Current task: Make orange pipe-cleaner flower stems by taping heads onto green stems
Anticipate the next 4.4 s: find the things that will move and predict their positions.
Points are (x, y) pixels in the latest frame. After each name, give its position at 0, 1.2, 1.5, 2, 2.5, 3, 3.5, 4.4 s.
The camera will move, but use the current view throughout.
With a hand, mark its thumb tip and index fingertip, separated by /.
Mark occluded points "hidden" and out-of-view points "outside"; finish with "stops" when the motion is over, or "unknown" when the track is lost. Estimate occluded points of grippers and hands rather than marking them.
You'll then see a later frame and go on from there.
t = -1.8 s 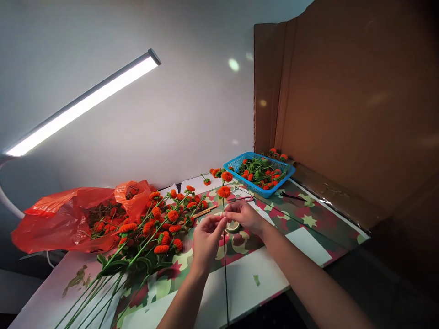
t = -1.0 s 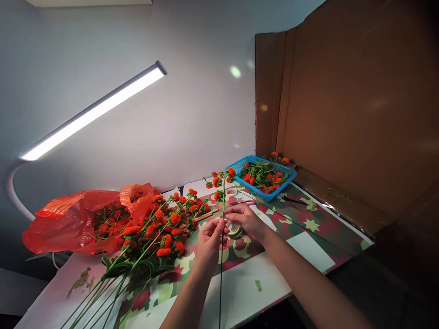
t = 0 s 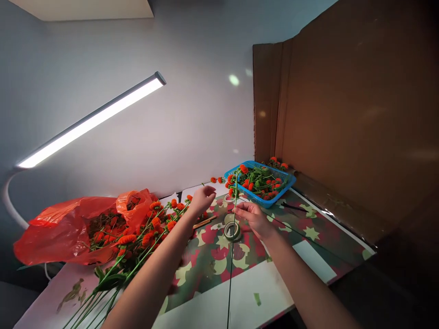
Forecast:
long green stem with orange flowers: (234, 222) (233, 219) (231, 220) (231, 219) (233, 217) (231, 218) (232, 213) (231, 218)
left hand: (217, 196)/(219, 194) (232, 207)/(235, 206) (228, 206)/(227, 210) (228, 207)/(224, 215) (229, 207)/(226, 211) (228, 205)/(225, 210) (225, 205)/(227, 206) (229, 208)/(228, 213)
right hand: (233, 209)/(234, 211) (231, 216)/(227, 218) stops

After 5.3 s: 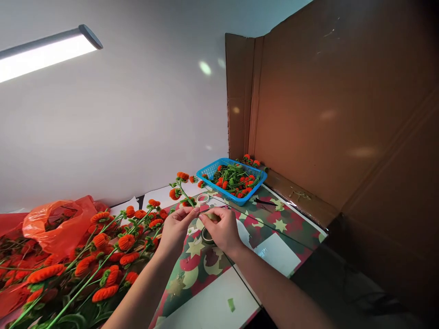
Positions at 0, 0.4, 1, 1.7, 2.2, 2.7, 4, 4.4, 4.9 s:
roll of green floral tape: (209, 235) (210, 231) (203, 236) (203, 239) (198, 246) (199, 246) (200, 245) (199, 246) (202, 241)
small green bud sprig: hidden hidden (235, 180) (198, 207) stops
right hand: (200, 216)/(202, 224) (245, 187)/(242, 188) (233, 179)/(236, 180) (203, 207)/(204, 207) (201, 210)/(202, 208) (201, 213)/(204, 210) (202, 214)/(197, 218) (197, 218)/(195, 219) (197, 217)/(197, 220)

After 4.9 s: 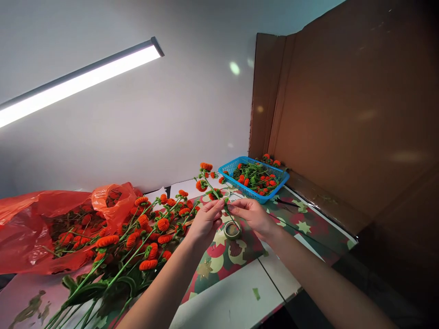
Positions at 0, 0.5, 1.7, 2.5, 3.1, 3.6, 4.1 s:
long green stem with orange flowers: (228, 211) (229, 214) (225, 220) (218, 225) (218, 229) stops
left hand: (225, 200)/(224, 205) (226, 201)/(223, 209) (227, 211)/(226, 209) (223, 222)/(219, 218) (221, 221)/(222, 224) (218, 221)/(216, 234) (222, 225)/(222, 226)
right hand: (228, 207)/(226, 210) (228, 212)/(228, 214) (226, 213)/(227, 221) (217, 213)/(222, 221) (218, 215)/(219, 223) (218, 217)/(215, 221) (216, 218)/(218, 220)

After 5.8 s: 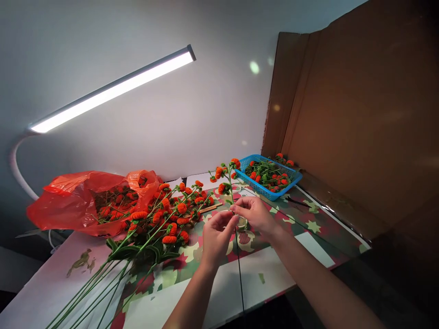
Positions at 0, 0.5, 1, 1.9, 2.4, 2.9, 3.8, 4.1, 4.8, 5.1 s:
long green stem with orange flowers: (235, 217) (233, 217) (228, 218) (229, 220) (231, 220) (230, 220) (233, 219) (235, 219) (238, 217) (242, 205)
roll of green floral tape: (241, 223) (240, 225) (238, 226) (239, 226) (240, 226) (240, 223) (242, 223) (244, 221) (245, 222) (248, 209)
left hand: (237, 216)/(236, 215) (234, 216)/(236, 221) (230, 214)/(231, 217) (230, 213)/(234, 221) (233, 217)/(236, 222) (234, 217)/(234, 221) (236, 219)/(237, 218) (239, 221)/(237, 224) (241, 218)/(240, 217) (244, 206)/(243, 209)
right hand: (229, 206)/(234, 213) (231, 209)/(236, 215) (230, 209)/(231, 209) (231, 211)/(229, 216) (233, 211)/(232, 217) (232, 206)/(231, 211) (234, 208)/(229, 212) (232, 207)/(233, 212) (237, 204)/(232, 207) (244, 195)/(241, 202)

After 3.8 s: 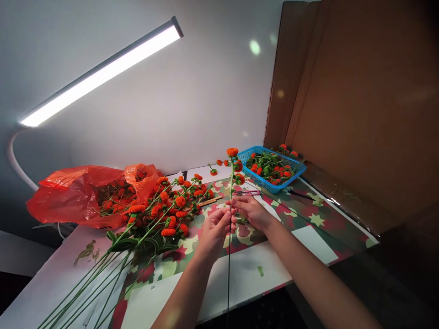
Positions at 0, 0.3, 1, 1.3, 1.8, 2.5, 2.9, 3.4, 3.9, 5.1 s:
long green stem with orange flowers: (230, 213) (232, 213) (236, 210) (240, 199) (251, 191) (262, 189) (260, 190) (239, 201) (233, 202) (229, 202)
roll of green floral tape: (240, 217) (242, 215) (243, 216) (246, 203) (253, 199) (261, 195) (264, 195) hidden hidden hidden
orange pipe-cleaner flower head: hidden hidden hidden hidden (238, 162) (231, 167) (228, 169) (230, 180) (217, 184) (221, 179)
left hand: (233, 213)/(235, 212) (237, 215)/(236, 217) (239, 212)/(239, 211) (241, 200)/(241, 203) (253, 193)/(252, 197) (241, 171)/(236, 170) (236, 174)/(238, 178) (237, 195)/(233, 191) (232, 196)/(228, 193) (229, 197)/(226, 192)
right hand: (231, 201)/(227, 206) (230, 201)/(231, 206) (234, 198)/(230, 201) (242, 188)/(239, 196) (253, 183)/(249, 189) (261, 181)/(262, 182) (258, 180)/(260, 186) (235, 188)/(239, 195) (229, 189)/(232, 196) (227, 192)/(227, 197)

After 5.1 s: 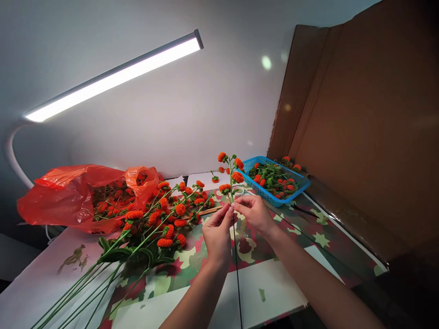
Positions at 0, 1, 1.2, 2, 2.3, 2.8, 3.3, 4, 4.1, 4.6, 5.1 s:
roll of green floral tape: hidden hidden hidden (246, 223) (247, 223) (245, 223) (246, 227) (246, 226) (246, 226) (243, 229) (241, 230)
orange pipe-cleaner flower head: (225, 189) (230, 189) (241, 178) (234, 191) (231, 192) (234, 190) (244, 191) (233, 189) (232, 191) (228, 197) (227, 200)
left hand: (233, 209)/(229, 203) (236, 211)/(234, 208) (240, 215)/(237, 212) (241, 216)/(242, 219) (241, 215)/(240, 218) (243, 217)/(242, 220) (241, 215)/(243, 221) (240, 214)/(239, 226) (240, 214)/(235, 218) (234, 211)/(229, 207) (232, 209)/(228, 207)
right hand: (231, 204)/(231, 209) (233, 206)/(233, 212) (238, 206)/(238, 210) (237, 207)/(239, 215) (234, 206)/(236, 212) (238, 207)/(238, 211) (238, 210)/(237, 216) (239, 210)/(237, 212) (238, 210)/(237, 213) (234, 219)/(233, 222) (233, 220)/(236, 226)

